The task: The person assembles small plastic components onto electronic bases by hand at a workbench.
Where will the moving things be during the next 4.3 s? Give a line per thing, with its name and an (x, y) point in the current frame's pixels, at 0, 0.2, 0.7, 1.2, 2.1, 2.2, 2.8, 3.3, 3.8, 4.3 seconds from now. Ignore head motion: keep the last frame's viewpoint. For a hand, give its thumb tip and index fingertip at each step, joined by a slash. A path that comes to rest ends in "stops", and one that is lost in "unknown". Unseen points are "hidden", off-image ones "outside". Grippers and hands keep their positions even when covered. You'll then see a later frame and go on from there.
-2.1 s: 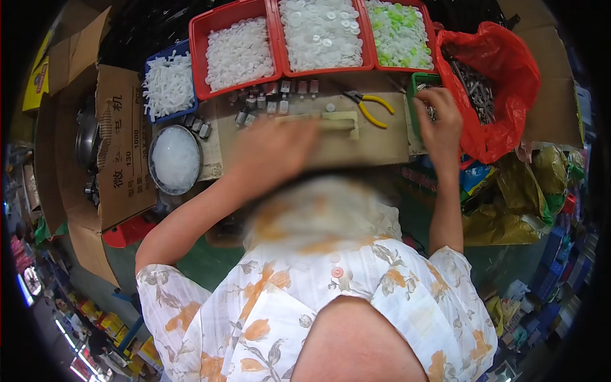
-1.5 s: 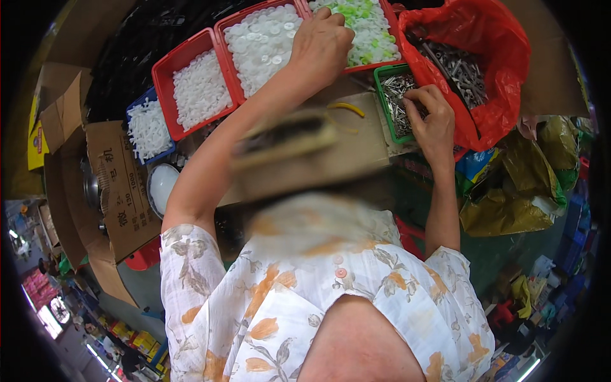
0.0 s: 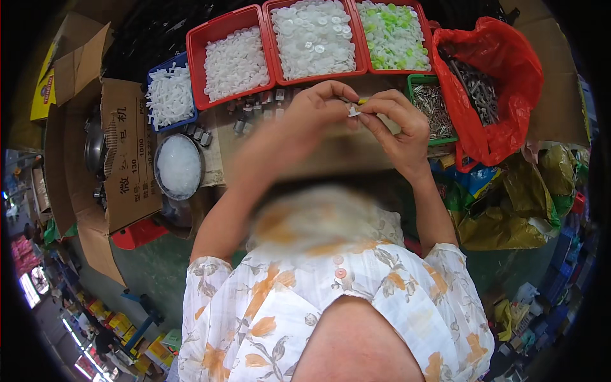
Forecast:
small white plastic gear: (352, 112) (345, 113) (319, 125) (318, 127) stops
white plastic plunger rod: hidden hidden hidden hidden hidden hidden hidden (171, 77) (154, 108) hidden
left hand: (350, 102)/(355, 96) (346, 122)/(346, 102) (305, 147)/(300, 123) (306, 157)/(312, 140) (302, 154)/(305, 139) (277, 146)/(279, 131) (184, 102)/(179, 98) (167, 79)/(164, 78) (154, 114)/(155, 107) (195, 160)/(195, 154)
right hand: (365, 116)/(364, 106) (356, 121)/(356, 112) (331, 132)/(330, 125) (329, 134)/(327, 130) (493, 100)/(483, 87) (485, 95)/(477, 82) (483, 88)/(481, 78) (482, 84)/(481, 75) (464, 75)/(463, 64) (433, 66)/(429, 50)

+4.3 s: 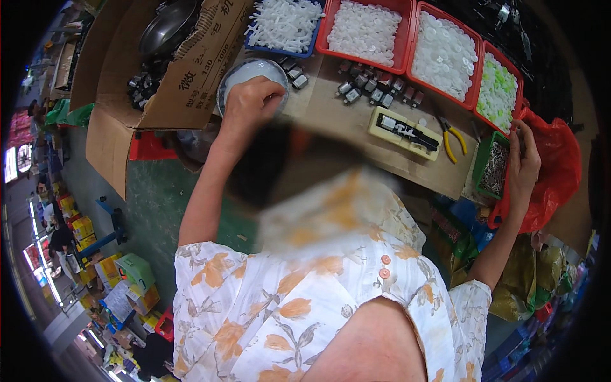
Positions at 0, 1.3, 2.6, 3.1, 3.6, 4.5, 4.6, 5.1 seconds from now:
black plastic housing cover: hidden hidden hidden hidden hidden (424, 100) (422, 107) (416, 134)
left hand: (276, 97)/(279, 91) (403, 122)/(402, 113) (397, 141)/(407, 125) (400, 139)/(407, 132) (417, 142)/(422, 130) (410, 88)/(416, 85) (406, 97)/(411, 92) (381, 99)/(383, 90)
right hand: (515, 133)/(517, 120) (430, 144)/(429, 134) (432, 142)/(430, 143) (430, 148)/(435, 146) (480, 30)/(482, 22) (439, 119)/(440, 103) (436, 126)/(441, 107) (419, 148)/(428, 129)

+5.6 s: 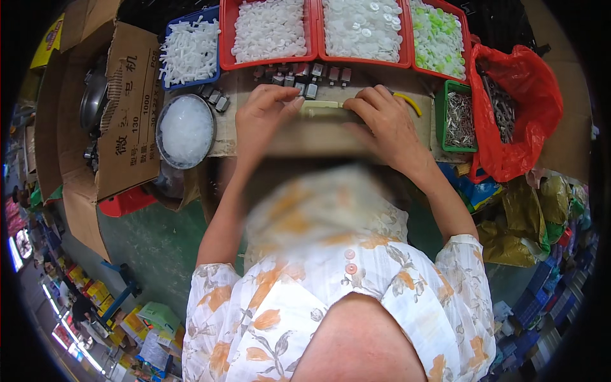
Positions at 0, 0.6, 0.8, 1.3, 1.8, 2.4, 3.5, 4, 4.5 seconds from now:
small mallet with black grip: hidden (485, 87) (486, 97) (422, 144) (416, 148) (365, 128) (422, 146) (479, 99) (475, 95)
black plastic housing with motor: (331, 115) (331, 115) (331, 115) (331, 115) (331, 115) (331, 115) (331, 115) (358, 114) (330, 99)
black plastic housing cover: (339, 115) (358, 115) (358, 115) (358, 115) (358, 115) (358, 115) (358, 115) (359, 113) (330, 99)
left hand: (297, 104)/(294, 92) (337, 157)/(332, 105) (337, 155)/(327, 106) (347, 155)/(335, 102) (345, 152)/(336, 102) (351, 162)/(348, 131) (338, 138)/(342, 116) (340, 125)/(351, 101) (334, 120)/(332, 99)
right hand: (347, 129)/(350, 108) (469, 78)/(473, 73) (486, 90)/(490, 85) (413, 141)/(412, 116) (407, 140)/(406, 119) (358, 126)/(369, 122) (410, 136)/(421, 140) (465, 74)/(473, 75) (404, 114)/(404, 104)

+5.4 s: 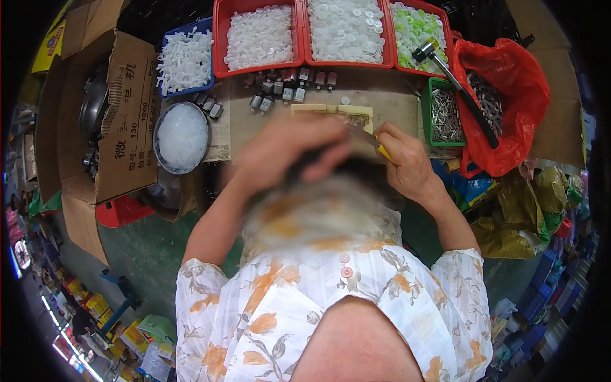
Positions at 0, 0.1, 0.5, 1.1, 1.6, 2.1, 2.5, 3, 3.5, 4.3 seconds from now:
yellow-handled pliers: (380, 147) (380, 155) (379, 140) (387, 135) (386, 101) stops
left hand: (338, 131)/(341, 144) (337, 130)/(347, 152) (338, 140)/(343, 142) (332, 153)/(323, 143) (216, 185)/(212, 176) (192, 182)/(187, 171) (192, 174)/(188, 165) (230, 171)/(224, 155) (268, 127)/(261, 111) (261, 120)/(270, 110)
right hand: (381, 150)/(381, 145) (382, 157)/(382, 151) (391, 159)/(378, 138) (395, 149)/(391, 133) (303, 117)/(280, 91) (239, 115)/(206, 89) (288, 113)/(245, 81) (323, 92)/(318, 74) (406, 59)/(408, 55) outside

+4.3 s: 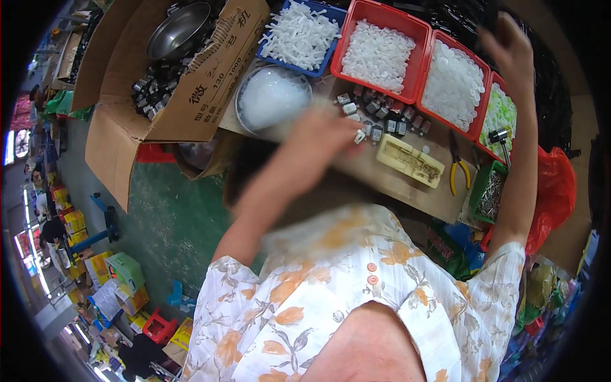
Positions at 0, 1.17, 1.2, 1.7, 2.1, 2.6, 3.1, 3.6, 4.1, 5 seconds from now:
black plastic housing base: (490, 19) (398, 151) (397, 150) (406, 155) (404, 153) (411, 158) stops
small silver motor: (360, 137) (364, 139) (364, 138) (391, 148) (392, 148) (392, 148) (392, 148) (392, 148) hidden hidden
white plastic crown gear: hidden hidden hidden hidden hidden hidden hidden (418, 121) (433, 150) (432, 154)
thin metal pin: hidden hidden hidden hidden hidden hidden hidden hidden (447, 147) (433, 156)
left hand: (350, 132)/(358, 125) (355, 151)/(358, 133) (354, 151)/(357, 133) (380, 154)/(393, 145) (378, 153)/(390, 143) (369, 104)/(379, 87) (361, 54)/(360, 55) (409, 123)/(410, 118) (425, 152)/(424, 151) (417, 161)/(417, 159)
right hand: (482, 32)/(483, 26) (413, 172)/(403, 153) (411, 172)/(401, 154) (394, 159)/(400, 141) (395, 157)/(399, 144) (495, 180)/(497, 175) (494, 188)/(496, 182) (471, 161)/(479, 148) (446, 151)/(457, 138) (440, 165)/(447, 157)

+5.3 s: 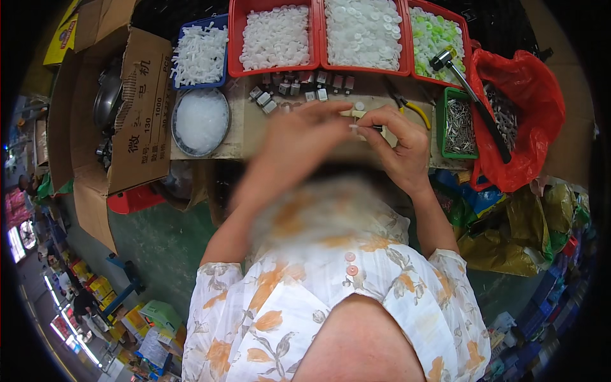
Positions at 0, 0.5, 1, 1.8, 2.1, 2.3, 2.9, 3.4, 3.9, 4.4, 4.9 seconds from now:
white plastic crown gear: (355, 127) (332, 122) (327, 120) hidden hidden hidden hidden hidden hidden (334, 120) (334, 120)
flat white plastic gear: hidden hidden hidden hidden hidden hidden (368, 68) (369, 98) (353, 100) hidden hidden
thin metal pin: (356, 127) (335, 122) hidden hidden hidden hidden hidden hidden hidden hidden hidden
thin metal pin: hidden hidden hidden hidden hidden (415, 86) (376, 75) (375, 96) (356, 100) hidden hidden
left hand: (347, 134)/(345, 118) (318, 140)/(320, 119) (323, 145)/(329, 128) (359, 46)/(366, 43) (359, 39)/(360, 35) (367, 40)/(365, 36) (364, 68)/(363, 62) (366, 97)/(367, 94) (352, 102)/(352, 102) (326, 146)/(332, 137) (329, 147)/(331, 139)
right hand: (362, 131)/(363, 123) (344, 122)/(345, 116) (343, 121)/(345, 115) (460, 129)/(463, 125) (452, 119)/(454, 116) (421, 95)/(423, 92) (379, 83)/(384, 80) (384, 104)/(384, 100) (360, 111)/(366, 104) (350, 129)/(350, 124) (350, 128)/(351, 122)

